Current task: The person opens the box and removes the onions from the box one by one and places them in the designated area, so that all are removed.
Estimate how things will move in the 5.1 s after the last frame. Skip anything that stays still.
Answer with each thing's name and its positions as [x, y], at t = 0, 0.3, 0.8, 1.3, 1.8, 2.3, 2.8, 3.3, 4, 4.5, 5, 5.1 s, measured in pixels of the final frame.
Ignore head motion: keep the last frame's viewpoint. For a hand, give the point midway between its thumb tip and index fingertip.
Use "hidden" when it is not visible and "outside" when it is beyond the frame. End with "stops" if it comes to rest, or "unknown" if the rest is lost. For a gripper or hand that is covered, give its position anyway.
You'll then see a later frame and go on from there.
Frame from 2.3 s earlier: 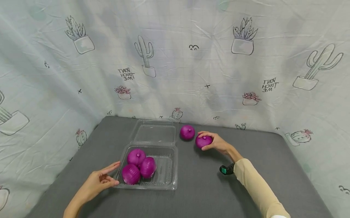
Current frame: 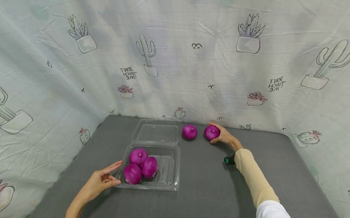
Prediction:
purple onion: [150, 167] [150, 167] [150, 167] [150, 167] [150, 167] [150, 167] [150, 167] [150, 167] [165, 169] [158, 169] [161, 173] [161, 173]
right hand: [209, 133] [209, 133] [213, 132] [214, 131] [202, 153] [182, 173] [160, 163] [152, 160] [154, 159] [157, 167] [156, 175] [156, 175]

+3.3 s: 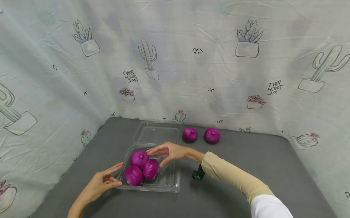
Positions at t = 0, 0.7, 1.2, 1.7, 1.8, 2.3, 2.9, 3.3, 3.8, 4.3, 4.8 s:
purple onion: [151, 169] [166, 171] [159, 171] [162, 174] [161, 175] [159, 174] [159, 168] [165, 157] [177, 159] [191, 169] [204, 178]
right hand: [153, 162] [155, 160] [157, 169] [157, 176] [156, 177] [155, 174] [153, 171] [157, 158] [169, 163] [184, 176] [199, 185]

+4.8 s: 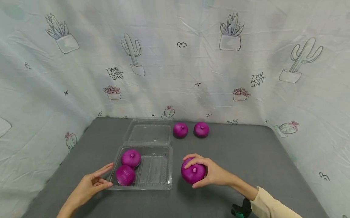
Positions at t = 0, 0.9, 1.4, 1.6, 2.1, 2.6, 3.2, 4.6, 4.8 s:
purple onion: [193, 171] [218, 162] [225, 151] [227, 148] [228, 132] [228, 130] [228, 131] [226, 127] [226, 127]
clear plastic clamshell box: [143, 166] [143, 166] [143, 166] [143, 166] [143, 166] [143, 166] [140, 168] [140, 168] [139, 172]
left hand: [110, 176] [109, 176] [109, 176] [108, 176] [108, 175] [105, 176] stops
right hand: [188, 179] [214, 167] [221, 155] [223, 150] [223, 134] [225, 129] stops

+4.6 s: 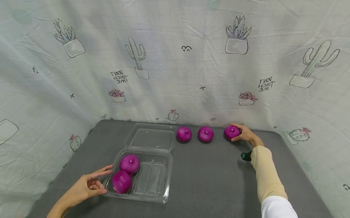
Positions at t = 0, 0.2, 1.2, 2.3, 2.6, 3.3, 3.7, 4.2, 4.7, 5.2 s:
right hand: [230, 132] [230, 133] [231, 132] [230, 133] [229, 134] [231, 134] [238, 127] [220, 134] [191, 151] [157, 162]

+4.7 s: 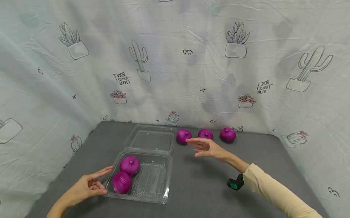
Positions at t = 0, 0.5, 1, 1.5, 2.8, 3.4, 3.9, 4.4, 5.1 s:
purple onion: [130, 166] [130, 166] [130, 166] [130, 166] [145, 168] [155, 177] [152, 179] [153, 172] [157, 171]
right hand: [190, 148] [157, 158] [140, 164] [127, 157] [134, 165] [150, 180] [145, 182] [144, 175] [151, 179]

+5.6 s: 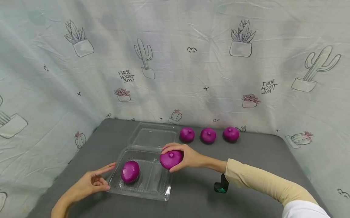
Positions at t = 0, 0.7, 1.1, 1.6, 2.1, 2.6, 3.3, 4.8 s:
purple onion: [171, 159] [189, 184] [190, 183] [186, 171] [184, 158] [183, 155] [184, 154] [189, 157]
right hand: [164, 165] [182, 188] [183, 187] [180, 175] [178, 161] [176, 158] [179, 156] [186, 158]

